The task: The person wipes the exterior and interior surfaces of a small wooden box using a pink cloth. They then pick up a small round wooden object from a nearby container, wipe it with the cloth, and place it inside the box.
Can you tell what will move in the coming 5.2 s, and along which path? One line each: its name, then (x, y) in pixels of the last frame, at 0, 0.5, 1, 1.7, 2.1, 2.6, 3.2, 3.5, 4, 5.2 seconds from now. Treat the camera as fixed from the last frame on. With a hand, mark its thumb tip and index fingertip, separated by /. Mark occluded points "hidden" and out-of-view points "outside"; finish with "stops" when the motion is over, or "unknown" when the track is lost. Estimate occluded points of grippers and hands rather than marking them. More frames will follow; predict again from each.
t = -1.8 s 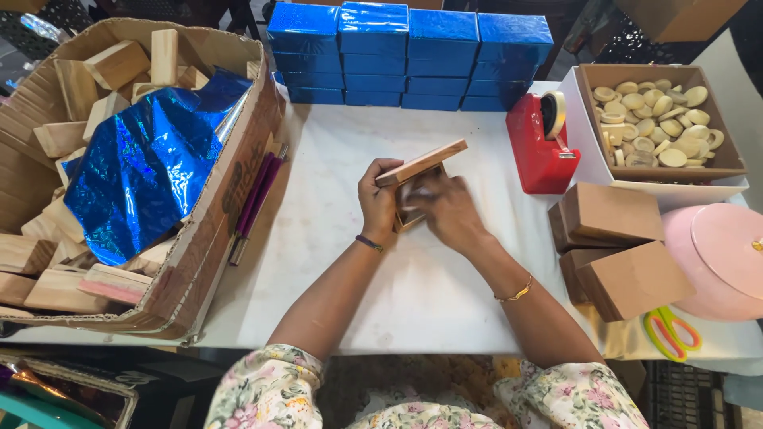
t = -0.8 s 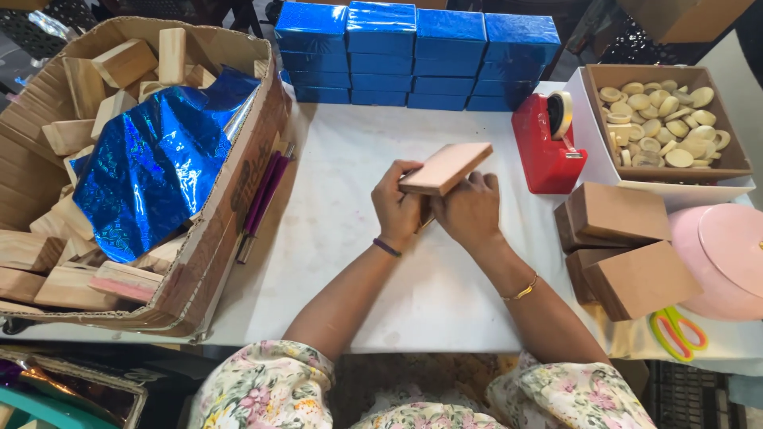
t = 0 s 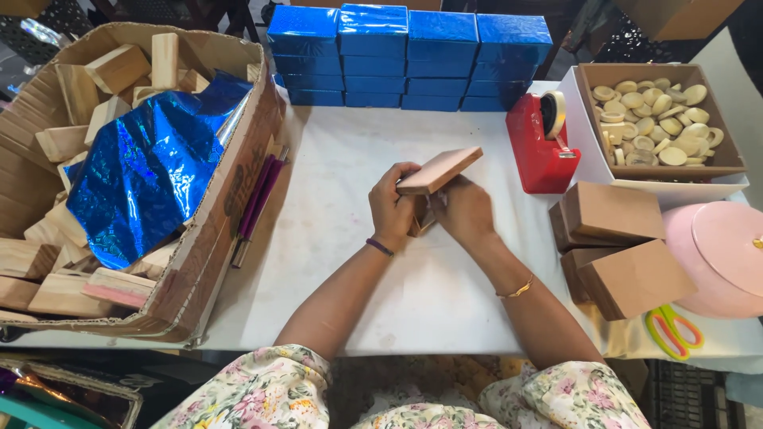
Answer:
small hinged wooden box: (432, 186) (427, 185) (432, 185) (432, 185) (430, 181) (443, 191) (423, 181) (429, 175) (424, 181) (455, 188)
pink cloth: (438, 200) (433, 199) (441, 197) (422, 217) (416, 214) (421, 204) (428, 192) (414, 207) (425, 202) (427, 220)
left hand: (411, 182)/(416, 168) (409, 182)/(414, 170) (415, 183)/(418, 171) (417, 173)/(413, 171) (419, 170)/(411, 173) (424, 184)/(423, 174) (411, 170)/(407, 170) (411, 167)/(406, 171) (413, 168)/(408, 175) (437, 187)/(429, 168)
right hand: (433, 197)/(441, 190) (431, 201)/(431, 189) (441, 202)/(437, 189) (418, 224)/(408, 213) (421, 210)/(416, 201) (438, 202)/(445, 203) (428, 198)/(434, 184) (417, 217)/(414, 202) (441, 211)/(428, 212) (430, 206)/(426, 209)

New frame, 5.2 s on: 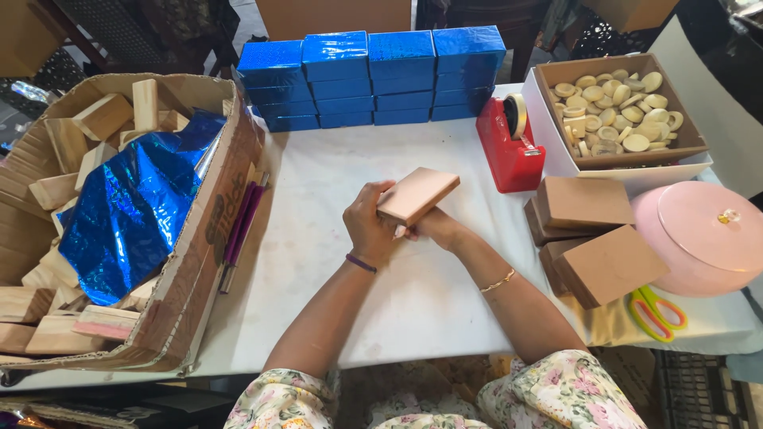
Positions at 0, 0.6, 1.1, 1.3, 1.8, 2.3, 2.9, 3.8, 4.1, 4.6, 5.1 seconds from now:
small hinged wooden box: (416, 199) (398, 190) (416, 211) (413, 212) (419, 211) (420, 205) (408, 193) (390, 189) (392, 199) (389, 192) (394, 201)
pink cloth: (402, 231) (398, 218) (402, 194) (405, 191) (421, 180) (429, 182) (401, 217) (537, 195) (513, 199) stops
left hand: (399, 200)/(388, 182) (381, 190)/(383, 185) (408, 214)/(407, 183) (409, 221)/(402, 173) (411, 222)/(406, 175) (411, 217)/(410, 176) (409, 210)/(400, 170) (367, 176)/(370, 176) (366, 181)/(347, 163) (366, 175)/(361, 173) (508, 160)/(516, 137)
right hand: (402, 218)/(399, 221) (403, 217)/(397, 208) (412, 201)/(407, 190) (417, 202)/(406, 190) (427, 188)/(424, 181) (434, 184)/(433, 175) (405, 207)/(401, 184) (483, 167)/(478, 155) (421, 200)/(424, 190) (416, 225)/(421, 219) (426, 183)/(427, 192)

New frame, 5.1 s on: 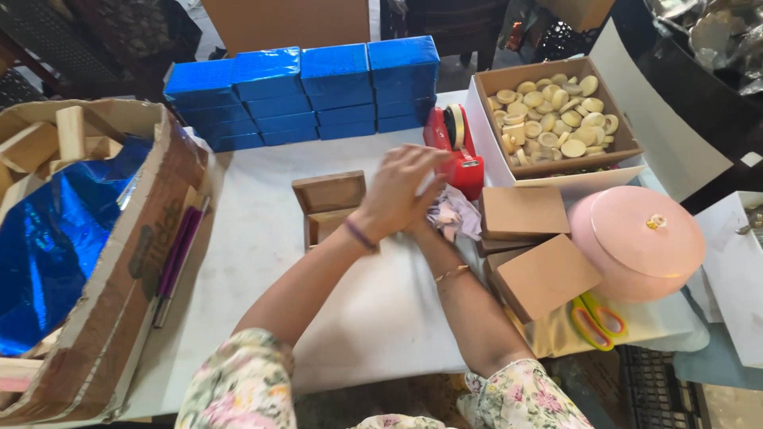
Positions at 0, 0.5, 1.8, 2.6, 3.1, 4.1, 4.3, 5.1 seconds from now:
pink cloth: (454, 213) (454, 213) (454, 213) (454, 213) (423, 222) (341, 220) (352, 227) (347, 229)
small round wooden disc: hidden hidden (451, 113) (258, 144) (319, 205) (334, 218) stops
small round wooden disc: hidden hidden (439, 137) (240, 176) hidden hidden hidden hidden
left hand: (440, 177)/(447, 154) (520, 132)/(541, 115) (438, 117)/(455, 121) (269, 160)/(253, 147) (317, 205)/(317, 215) (337, 222)/(344, 211) (341, 230)/(333, 208) (342, 233)/(336, 216)
right hand: (374, 194)/(377, 202) (359, 202)/(371, 213) (376, 191)/(380, 193) (413, 198)/(422, 202) (438, 239)/(432, 214) (348, 220)/(341, 198) (353, 214)/(345, 210) (343, 227)/(347, 193)

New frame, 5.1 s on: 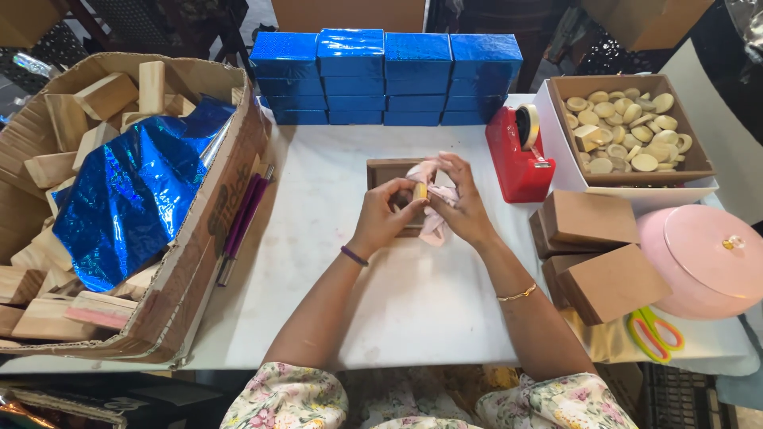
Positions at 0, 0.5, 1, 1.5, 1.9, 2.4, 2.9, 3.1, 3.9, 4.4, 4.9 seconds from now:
pink cloth: (435, 198) (438, 208) (429, 208) (440, 198) (443, 201) (433, 206) (435, 206) (435, 207) (446, 185) (430, 191) (414, 217)
small round wooden disc: (420, 192) (418, 192) (411, 191) (423, 192) (424, 194) (420, 191) (417, 197) (418, 198) (392, 211) (387, 219) hidden
left hand: (424, 204)/(418, 188) (415, 199)/(418, 195) (408, 189)/(410, 199) (429, 200)/(425, 192) (429, 206)/(425, 174) (417, 190)/(423, 182) (419, 208)/(417, 179) (416, 197)/(419, 179) (390, 216)/(389, 213) (396, 181)/(394, 166) (398, 182)/(417, 170)
right hand: (427, 197)/(436, 165) (424, 203)/(428, 188) (429, 206)/(418, 189) (436, 194)/(431, 183) (439, 195)/(425, 181) (435, 199)/(424, 177) (428, 195)/(419, 186) (430, 198)/(421, 189) (448, 175)/(447, 163) (429, 194)/(434, 174) (415, 221)/(405, 198)

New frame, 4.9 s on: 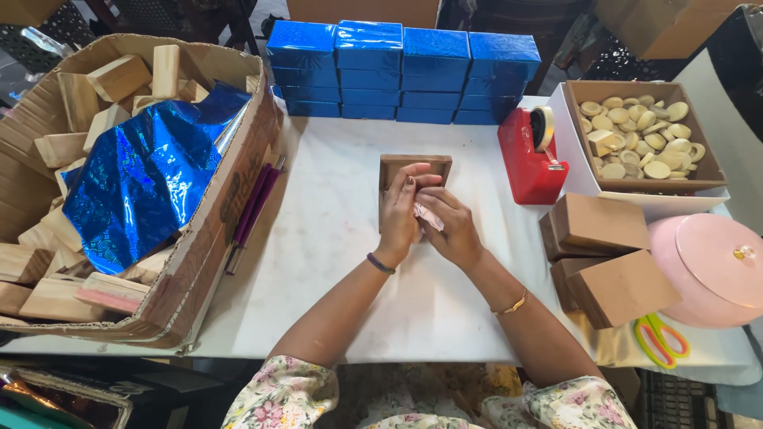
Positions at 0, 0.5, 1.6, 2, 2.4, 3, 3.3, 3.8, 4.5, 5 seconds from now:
pink cloth: (428, 214) (409, 223) (413, 226) (436, 216) (429, 219) (422, 225) (445, 198) (440, 204) (445, 206) (457, 187)
left hand: (409, 179)/(429, 167) (384, 162)/(396, 149) (390, 175)/(402, 153) (412, 188)/(415, 153) (406, 183)/(418, 153) (406, 185)/(404, 152) (424, 184)/(428, 172) (421, 183)/(431, 182) (424, 189)/(430, 182) (434, 202)/(434, 178)
right hand: (424, 219)/(416, 195) (413, 228)/(399, 200) (411, 225)/(402, 203) (425, 219)/(420, 197) (418, 218)/(409, 196) (424, 225)/(409, 200) (440, 194)/(436, 179) (438, 204)/(434, 188) (438, 199)/(435, 183) (453, 182)/(450, 175)

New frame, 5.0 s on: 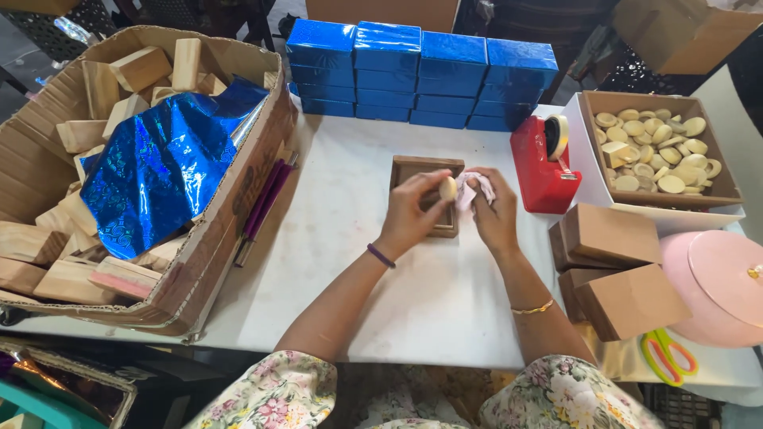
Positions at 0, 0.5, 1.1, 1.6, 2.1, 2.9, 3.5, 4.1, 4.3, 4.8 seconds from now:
pink cloth: (473, 189) (471, 199) (446, 203) (463, 184) (440, 202) (444, 205) (518, 177) (498, 189) (521, 196) (521, 196)
small round wooden disc: (448, 189) (459, 202) (455, 202) (451, 202) (445, 181) (435, 195) (427, 205) (429, 215) stops
left hand: (449, 203)/(451, 179) (459, 212)/(461, 182) (451, 207)/(445, 162) (459, 213)/(453, 185) (442, 187)/(444, 171) (440, 206)/(442, 178) (428, 213)/(427, 206) (428, 216)/(421, 216) (423, 207)/(423, 210) (422, 208)/(406, 211)
right hand: (470, 184)/(467, 177) (470, 186)/(457, 181) (464, 179)/(450, 176) (473, 172)/(473, 167) (450, 199)/(450, 181) (450, 197)/(450, 183) (523, 164)/(534, 158) (486, 189)/(494, 169) (471, 189)/(472, 175) (440, 227)/(441, 219)

